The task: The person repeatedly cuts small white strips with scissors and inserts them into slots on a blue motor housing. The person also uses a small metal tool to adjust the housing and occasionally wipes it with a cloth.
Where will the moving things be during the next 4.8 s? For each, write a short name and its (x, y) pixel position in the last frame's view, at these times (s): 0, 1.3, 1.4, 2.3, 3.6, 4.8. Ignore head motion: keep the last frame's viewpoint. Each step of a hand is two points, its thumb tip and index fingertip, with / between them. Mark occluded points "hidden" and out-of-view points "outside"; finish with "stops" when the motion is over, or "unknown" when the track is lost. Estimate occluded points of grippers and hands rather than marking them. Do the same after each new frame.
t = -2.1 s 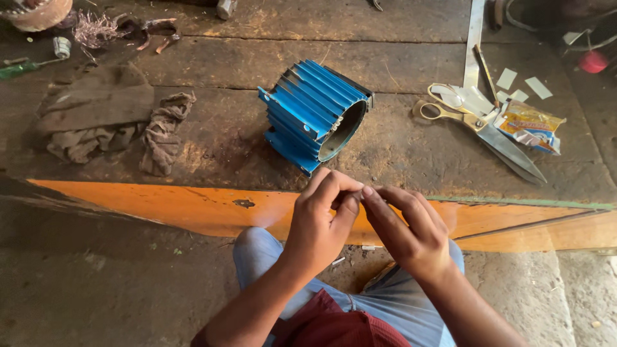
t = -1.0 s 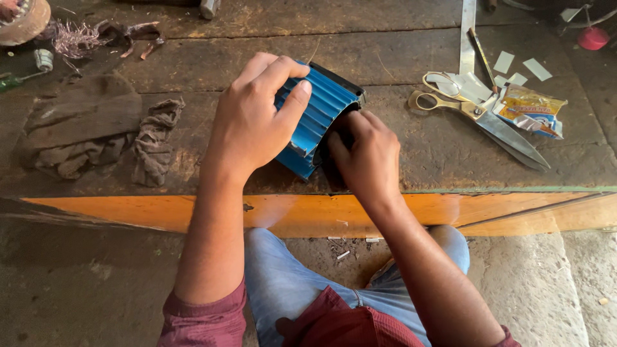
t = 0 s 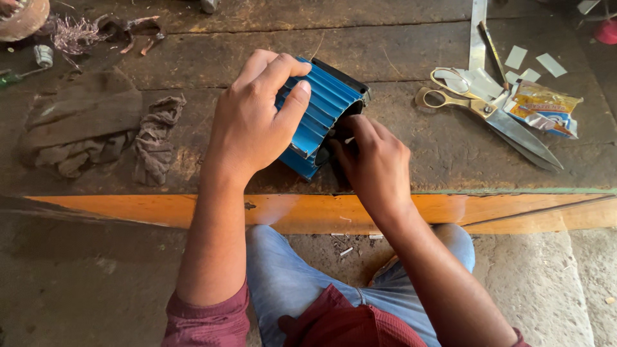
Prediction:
blue finned motor housing: (319, 116) (316, 114) (314, 115) (299, 110) (299, 118) (299, 118)
left hand: (305, 82)/(304, 68) (319, 64)/(282, 40) (324, 61)/(279, 36) (305, 149)/(286, 25) (345, 209)/(338, 196) (376, 252)/(377, 242)
right hand: (335, 139)/(341, 128) (493, 84)/(500, 71) (480, 91)/(490, 72) (491, 72)/(503, 63) (394, 256)/(394, 240) (385, 257)/(390, 248)

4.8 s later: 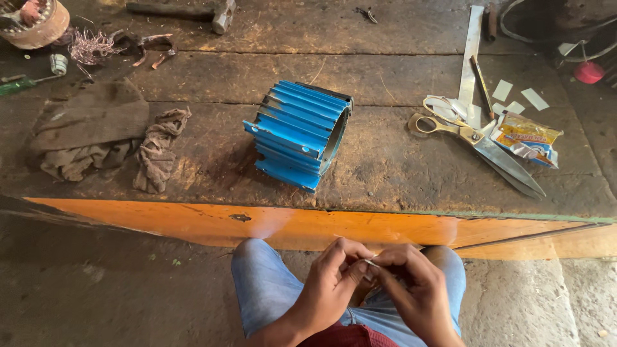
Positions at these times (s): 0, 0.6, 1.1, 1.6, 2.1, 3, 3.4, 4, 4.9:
large brass-handled scissors: (473, 138) (473, 138) (473, 138) (473, 138) (473, 138) (473, 138) (473, 139) (469, 163) (475, 210)
small white strip: (371, 263) (378, 260) (379, 262) (375, 267) (388, 264) hidden hidden (392, 157) (417, 193)
left hand: (368, 266)/(369, 256) (374, 272)/(372, 263) (371, 273)/(363, 262) (372, 268)/(369, 261) (380, 265)/(379, 257) (434, 162)/(431, 155) (390, 177)/(391, 178) (390, 187)/(402, 169) (401, 221)/(416, 211)
right hand: (377, 272)/(382, 263) (387, 270)/(387, 265) (389, 270)/(392, 260) (380, 284)/(382, 270) (390, 271)/(395, 263) (442, 168)/(448, 160) (446, 136)/(459, 113) (423, 156)/(436, 148) (430, 200)/(423, 191)

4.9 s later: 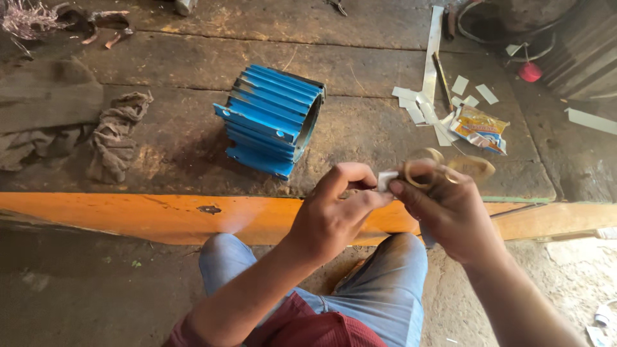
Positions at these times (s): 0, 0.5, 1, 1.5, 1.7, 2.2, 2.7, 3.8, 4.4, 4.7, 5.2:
blue finned motor housing: (272, 120) (272, 120) (272, 120) (272, 120) (272, 120) (272, 120) (272, 120) (272, 120) (292, 101) stops
large brass-handled scissors: (440, 193) (453, 205) (441, 159) (433, 150) (434, 153) (413, 123) (418, 127) stops
small white strip: (387, 180) (400, 189) (383, 167) (370, 149) (369, 146) (368, 159) (367, 175) (367, 163) (315, 115) stops
left hand: (373, 208)/(387, 196) (396, 195)/(390, 184) (365, 170)/(367, 171) (366, 177)/(374, 164) (364, 177)/(373, 159) (375, 156)/(379, 153) (362, 185)/(362, 173) (286, 107)/(242, 68) (301, 25)/(276, 39) (301, 28)/(278, 44) (297, 29)/(276, 45)
right hand: (398, 187)/(391, 178) (402, 196)/(407, 190) (409, 154)/(417, 142) (390, 149)/(398, 133) (390, 157)/(397, 144) (404, 124)/(410, 102) (367, 184)/(374, 165) (366, 170)/(373, 157) (319, 123)/(320, 112) (319, 121)/(314, 111) (319, 126)/(320, 105)

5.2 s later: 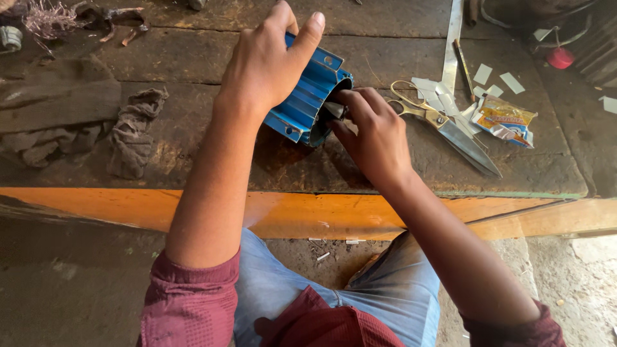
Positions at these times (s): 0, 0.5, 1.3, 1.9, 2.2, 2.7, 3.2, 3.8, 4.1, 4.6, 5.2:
blue finned motor housing: (308, 93) (308, 96) (308, 97) (307, 99) (321, 99) (337, 98) stops
left hand: (317, 20)/(294, 37) (317, 22)/(294, 38) (318, 23)/(295, 46) (323, 21)/(302, 40) (311, 33)/(301, 21) (297, 125)/(293, 117) (303, 113)/(293, 111) (306, 112)/(295, 114) (308, 117)/(297, 109) (310, 147)/(314, 115) (304, 147)/(317, 110)
right hand: (336, 120)/(338, 99) (334, 114)/(339, 106) (330, 109)/(332, 101) (335, 110)/(333, 100) (369, 103)/(342, 91) (372, 53)/(342, 70) (371, 53)/(340, 71) stops

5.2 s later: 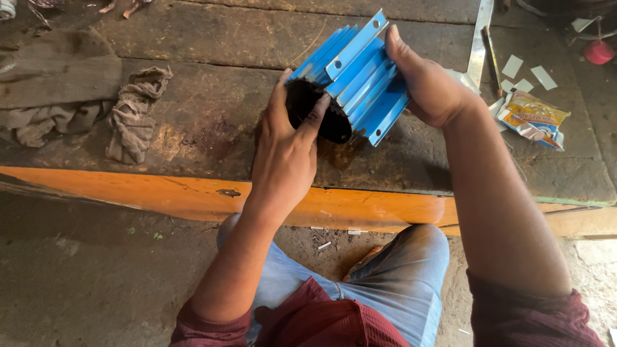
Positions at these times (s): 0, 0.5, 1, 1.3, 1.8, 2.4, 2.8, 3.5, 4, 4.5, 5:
blue finned motor housing: (349, 82) (313, 100) (299, 111) (289, 116) (293, 107) (299, 110) stops
small white strip: (513, 66) (513, 66) (513, 66) (506, 60) (447, 172) (378, 235) (378, 245) (378, 241) hidden hidden hidden
left hand: (311, 131)/(328, 91) (267, 118)/(265, 82) (275, 118)/(248, 77) (249, 132)/(227, 97) (252, 128)/(232, 95) (370, 242)/(372, 231) (375, 243)/(376, 234) (375, 243)/(371, 238) (375, 250)/(389, 230) (369, 243)/(370, 237) (375, 249)/(372, 242)
right hand: (393, 32)/(355, 51) (372, 78)/(335, 76) (532, 63)/(531, 59) (502, 73)/(519, 54) (476, 168)/(477, 172) (383, 249)/(385, 235) (381, 256)/(385, 245) (387, 246)/(390, 239) (380, 251)/(384, 234) (382, 258)/(381, 242) (385, 247)/(389, 240)

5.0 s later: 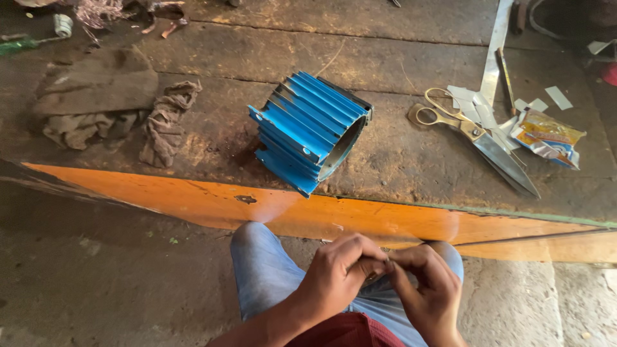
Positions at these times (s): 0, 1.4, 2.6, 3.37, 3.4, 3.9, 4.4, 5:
large brass-handled scissors: (472, 131) (466, 150) (482, 162) (498, 160) (496, 158) (480, 158) (489, 138) (488, 150)
small white strip: hidden (399, 137) hidden hidden hidden (404, 135) (404, 128) (420, 137)
left hand: (379, 262)/(376, 255) (403, 172)/(407, 157) (425, 168)/(426, 163) (420, 126)/(417, 127) (415, 124)/(413, 127) (407, 168)/(411, 159) (414, 158)/(416, 152) (410, 156)/(417, 145)
right hand: (391, 262)/(394, 255) (432, 147)/(447, 137) (449, 158)/(450, 166) (458, 147)/(475, 145) (464, 139)/(477, 146) (432, 153)/(447, 144) (442, 134)/(456, 126) (437, 145)/(449, 140)

